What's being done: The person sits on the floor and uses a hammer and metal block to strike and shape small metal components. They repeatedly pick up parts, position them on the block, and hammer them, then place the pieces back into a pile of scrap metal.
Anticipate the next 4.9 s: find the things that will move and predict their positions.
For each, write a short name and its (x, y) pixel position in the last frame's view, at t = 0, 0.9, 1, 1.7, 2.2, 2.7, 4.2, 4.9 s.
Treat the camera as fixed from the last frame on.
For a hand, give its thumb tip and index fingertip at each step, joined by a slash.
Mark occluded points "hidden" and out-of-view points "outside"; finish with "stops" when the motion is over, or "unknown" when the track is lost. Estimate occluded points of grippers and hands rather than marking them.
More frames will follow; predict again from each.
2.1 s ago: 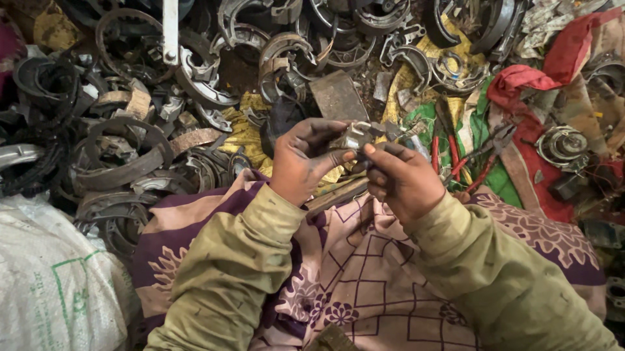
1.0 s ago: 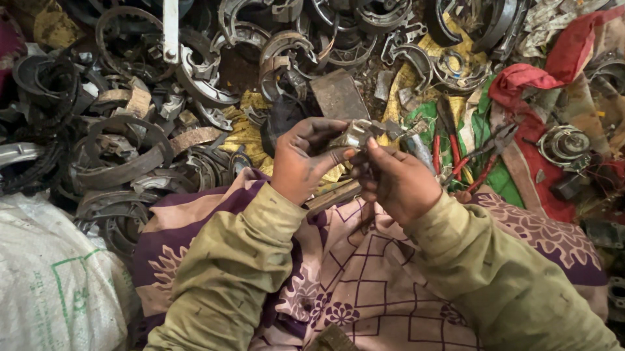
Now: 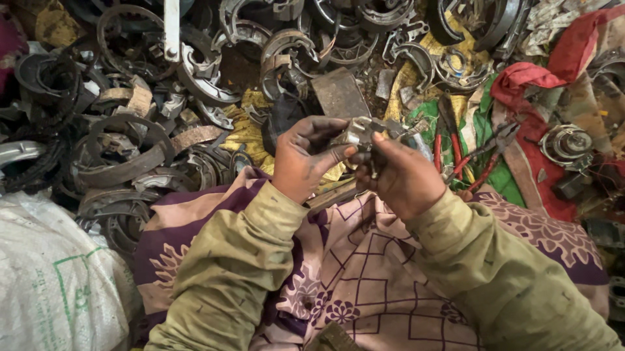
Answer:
small silver metal bracket: (354, 133) (352, 133) (355, 133) (352, 133) (355, 133) (341, 119) (343, 150) (343, 150)
left hand: (351, 150)/(342, 125) (349, 150)/(342, 126) (350, 150)/(342, 126) (349, 149)/(341, 124) (350, 151)/(342, 125) (328, 128)/(335, 116) stops
right hand: (383, 139)/(363, 142) (377, 154)/(370, 137) (381, 143)/(361, 140) (380, 153)/(376, 139) (382, 144)/(365, 139) (391, 132)/(370, 134) (345, 169)/(345, 177) (343, 176)/(342, 167)

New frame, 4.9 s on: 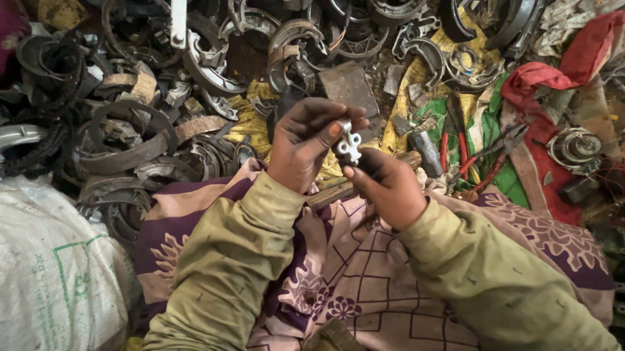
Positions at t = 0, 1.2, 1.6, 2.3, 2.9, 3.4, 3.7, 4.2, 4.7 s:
small silver metal bracket: (349, 145) (348, 144) (352, 145) (362, 133) (373, 135) (378, 141) (364, 153) (373, 149) (374, 152)
left hand: (337, 124)/(340, 108) (356, 155)/(362, 139) (361, 161)/(365, 138) (360, 145)/(363, 103) (366, 152)/(367, 100) (357, 146)/(370, 122) (343, 124)/(362, 121) (357, 138)/(369, 138) (361, 136)/(374, 141)
right hand: (347, 172)/(347, 162) (370, 163)/(361, 165) (375, 160)/(376, 169) (397, 123)/(377, 136) (407, 123)/(387, 135) (413, 125)/(391, 132) (399, 134)/(380, 146) (403, 127)/(385, 147) (401, 133)/(384, 143)

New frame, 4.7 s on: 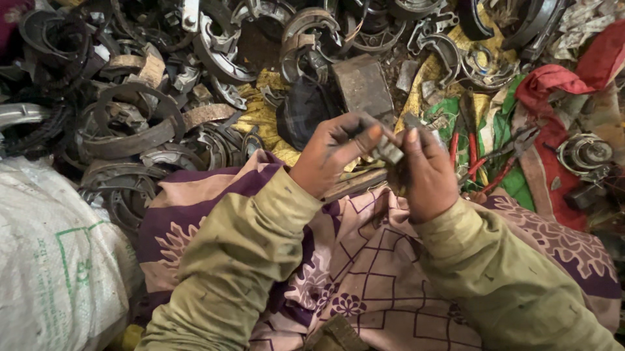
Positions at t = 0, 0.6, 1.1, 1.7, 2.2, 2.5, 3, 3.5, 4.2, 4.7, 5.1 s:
small silver metal bracket: (387, 150) (385, 137) (386, 136) (396, 133) (393, 136) (377, 130) (367, 121) (373, 117) (351, 115) (334, 102) (332, 107)
small metal screws: hidden hidden hidden hidden hidden hidden hidden hidden (388, 155) (392, 142) hidden
left hand: (378, 134)/(389, 139) (369, 129)/(377, 127) (373, 120)/(379, 115) (381, 145)/(382, 120) (385, 151)/(382, 114) (372, 127)/(368, 114) (357, 117)/(348, 118) (350, 110)/(350, 110) (337, 101)/(341, 95) (311, 88)/(322, 88) (314, 90)/(323, 92)
right hand: (415, 132)/(396, 143) (399, 139)/(407, 131) (409, 129)/(411, 127) (429, 118)/(415, 128) (422, 117)/(406, 142) (412, 127)/(382, 155) (403, 132)/(381, 138) (394, 141)/(376, 156) (432, 111)/(387, 126) (473, 98)/(385, 103) (451, 108)/(411, 118)

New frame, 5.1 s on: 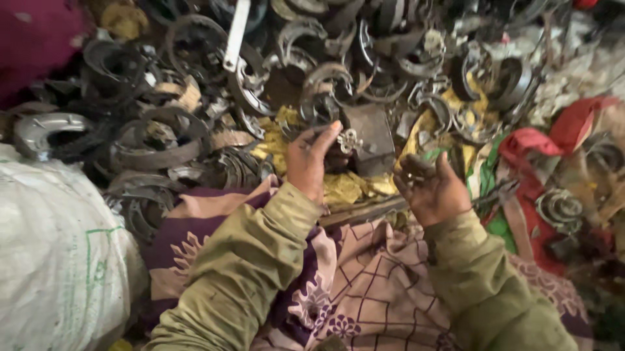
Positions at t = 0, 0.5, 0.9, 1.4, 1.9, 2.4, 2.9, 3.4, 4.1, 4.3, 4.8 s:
small silver metal bracket: (348, 141) (338, 134) (328, 101) (327, 97) (353, 130) (382, 160) (396, 151) (393, 154) hidden hidden hidden
left hand: (334, 126)/(340, 128) (324, 123)/(329, 124) (317, 98)/(317, 101) (326, 93)/(324, 98) (341, 128)/(345, 124) (368, 165)/(379, 146) (350, 138)/(361, 125) (348, 135)/(355, 131) (351, 140)/(358, 137) (350, 141)/(357, 138) (355, 144)/(363, 141)
right hand: (448, 152)/(412, 158) (438, 153)/(407, 157) (413, 83)/(389, 86) (360, 6)/(351, 3) (432, 166)/(419, 167) (396, 181)/(394, 164) (407, 174)/(393, 171) (411, 165)/(399, 170) (619, 214)/(605, 223) (612, 212)/(601, 220) (606, 205)/(600, 210)

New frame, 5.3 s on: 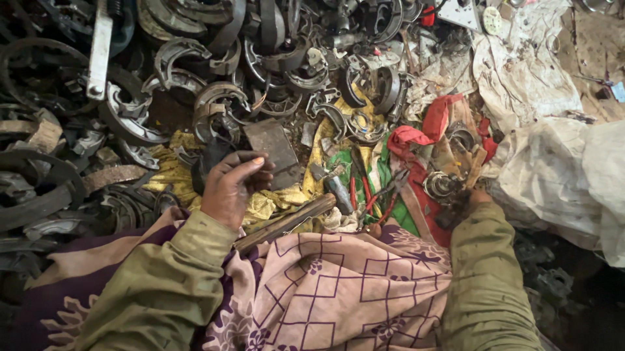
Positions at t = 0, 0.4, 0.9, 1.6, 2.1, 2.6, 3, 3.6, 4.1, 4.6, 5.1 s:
right hand: (462, 176)/(462, 179) (459, 177)/(461, 178) (465, 171)/(474, 170) (435, 160)/(434, 155) (459, 180)/(462, 182) (457, 181)/(457, 177) (466, 182)/(463, 170) (461, 177)/(472, 172) (450, 180)/(464, 179) stops

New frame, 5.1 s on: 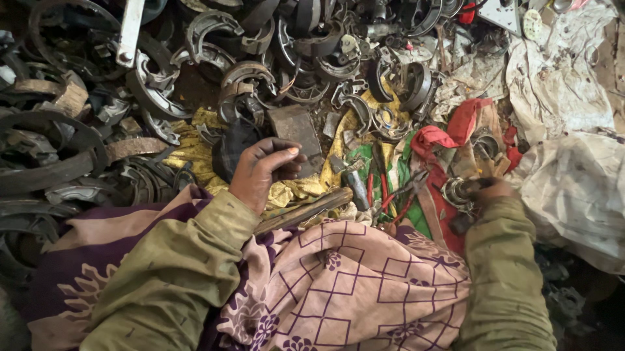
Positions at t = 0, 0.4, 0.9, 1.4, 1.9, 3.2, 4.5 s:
dark grimy metal fitting: hidden hidden hidden (514, 165) (415, 196) outside (288, 288)
left hand: (290, 151)/(297, 150) (291, 152)/(298, 150) (291, 152)/(298, 151) (288, 146)/(295, 145) (333, 199)/(340, 164) outside (293, 257)/(297, 258)
right hand: (472, 189)/(483, 182) (467, 191)/(479, 183) (461, 186)/(474, 180) (500, 156)/(506, 157) (452, 181)/(407, 201) (391, 308)/(296, 318) (291, 303)/(286, 307)

